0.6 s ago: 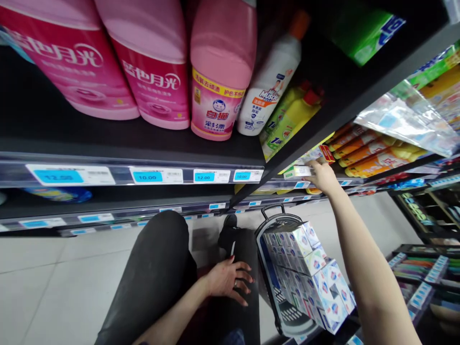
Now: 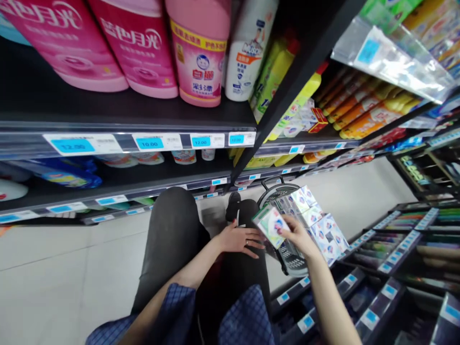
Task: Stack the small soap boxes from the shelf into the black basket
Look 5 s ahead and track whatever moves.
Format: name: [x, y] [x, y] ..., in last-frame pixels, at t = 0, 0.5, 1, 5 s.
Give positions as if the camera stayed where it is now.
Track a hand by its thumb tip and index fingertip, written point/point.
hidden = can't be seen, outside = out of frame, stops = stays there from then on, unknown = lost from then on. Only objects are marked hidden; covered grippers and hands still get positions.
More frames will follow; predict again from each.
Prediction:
white and green soap box: [272, 226] [250, 246] [319, 291] [309, 192]
left hand: [238, 221]/[262, 234] [241, 226]/[260, 244] [242, 229]/[264, 240] [239, 220]/[259, 231]
right hand: [277, 228]/[275, 219] [244, 257]/[253, 231] [293, 270]/[285, 233] [305, 183]/[310, 191]

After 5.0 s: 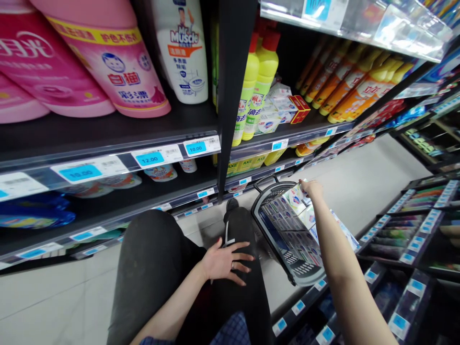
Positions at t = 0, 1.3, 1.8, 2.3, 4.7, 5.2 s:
white and green soap box: [268, 121] [268, 121] [268, 124] [296, 184] hidden [317, 199]
left hand: [222, 237]/[248, 245] [227, 236]/[250, 244] [225, 236]/[248, 242] [223, 239]/[251, 245] [219, 233]/[241, 232] [219, 233]/[241, 232]
right hand: [299, 179]/[306, 187] [316, 146]/[316, 142] [263, 131]/[266, 115] [291, 188]/[290, 178] unknown

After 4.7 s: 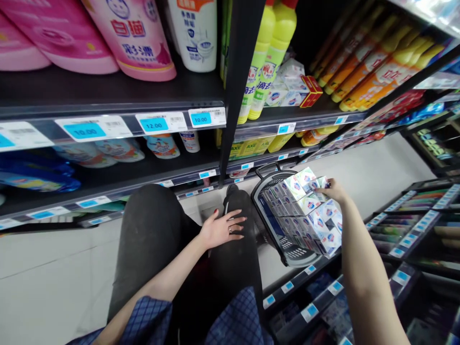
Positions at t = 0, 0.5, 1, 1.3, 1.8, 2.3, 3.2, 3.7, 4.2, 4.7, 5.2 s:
white and green soap box: [277, 97] [277, 97] [277, 97] [277, 97] [277, 97] [277, 97] [278, 93] [325, 133] [234, 251] [268, 275] [322, 273]
white and green soap box: [293, 98] [293, 98] [293, 98] [293, 98] [293, 98] [293, 98] [311, 110] [323, 118] [231, 248] [232, 236] [232, 234]
left hand: [220, 209]/[241, 211] [219, 209]/[240, 211] [220, 209]/[241, 211] [220, 210]/[241, 211] [221, 209]/[240, 211] [221, 209]/[240, 211] [221, 207]/[238, 208] [221, 209]/[241, 208] [228, 238]/[248, 225] [227, 233]/[244, 221] [225, 226]/[245, 220]

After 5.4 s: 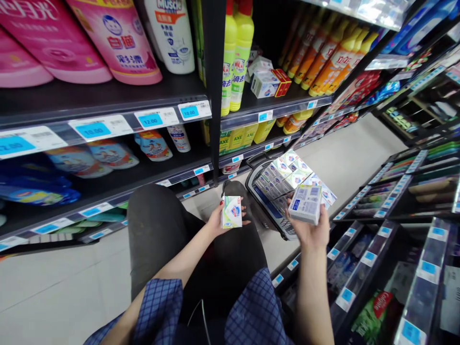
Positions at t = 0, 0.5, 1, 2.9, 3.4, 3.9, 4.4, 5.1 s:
white and green soap box: [305, 204] [355, 180] [348, 189] hidden [305, 168] stops
right hand: [320, 202]/[307, 193] [350, 181]/[363, 170] [347, 194]/[352, 178] unknown

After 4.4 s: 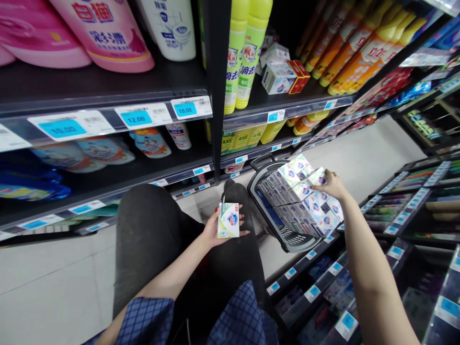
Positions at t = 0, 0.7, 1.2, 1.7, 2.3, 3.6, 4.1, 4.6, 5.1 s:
white and green soap box: [229, 220] [228, 219] [228, 219] [228, 218] [227, 218] [269, 244] [309, 217] [310, 183] [299, 180]
left hand: [221, 208]/[241, 206] [219, 206]/[240, 205] [220, 206]/[240, 205] [219, 206]/[240, 204] [219, 206]/[240, 205] [207, 217]/[237, 200] [221, 209]/[238, 204] stops
right hand: [307, 187]/[323, 170] [318, 170]/[318, 176] [319, 169]/[319, 176] [318, 170]/[318, 174] [308, 184]/[321, 167] [259, 267]/[260, 225] [322, 227]/[312, 204] [303, 189]/[317, 181] [296, 188]/[308, 181]

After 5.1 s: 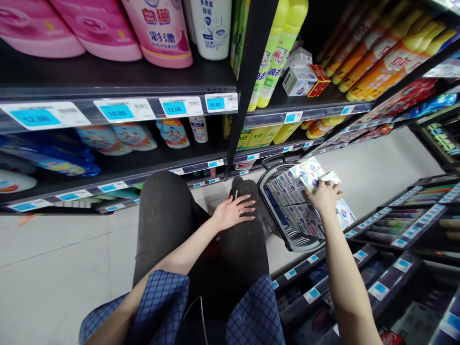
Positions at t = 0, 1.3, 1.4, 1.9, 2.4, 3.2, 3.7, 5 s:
white and green soap box: [331, 178] hidden hidden [330, 180] [329, 181] hidden hidden [383, 194]
pair of white and blue soap boxes: [299, 81] [299, 81] [299, 81] [299, 81] [299, 81] [302, 70] [308, 60] [251, 262]
left hand: [233, 197]/[250, 196] [233, 196]/[249, 196] [233, 196]/[249, 196] [233, 195]/[249, 195] [233, 195]/[249, 195] [234, 201]/[235, 199] [216, 189]/[218, 188] [232, 250]/[239, 217]
right hand: [306, 188]/[319, 183] [305, 178]/[310, 171] [316, 171]/[320, 168] [327, 181]/[333, 175] [327, 181]/[334, 175] [306, 87]/[302, 75] [298, 83]/[305, 62] [258, 284]/[253, 223]

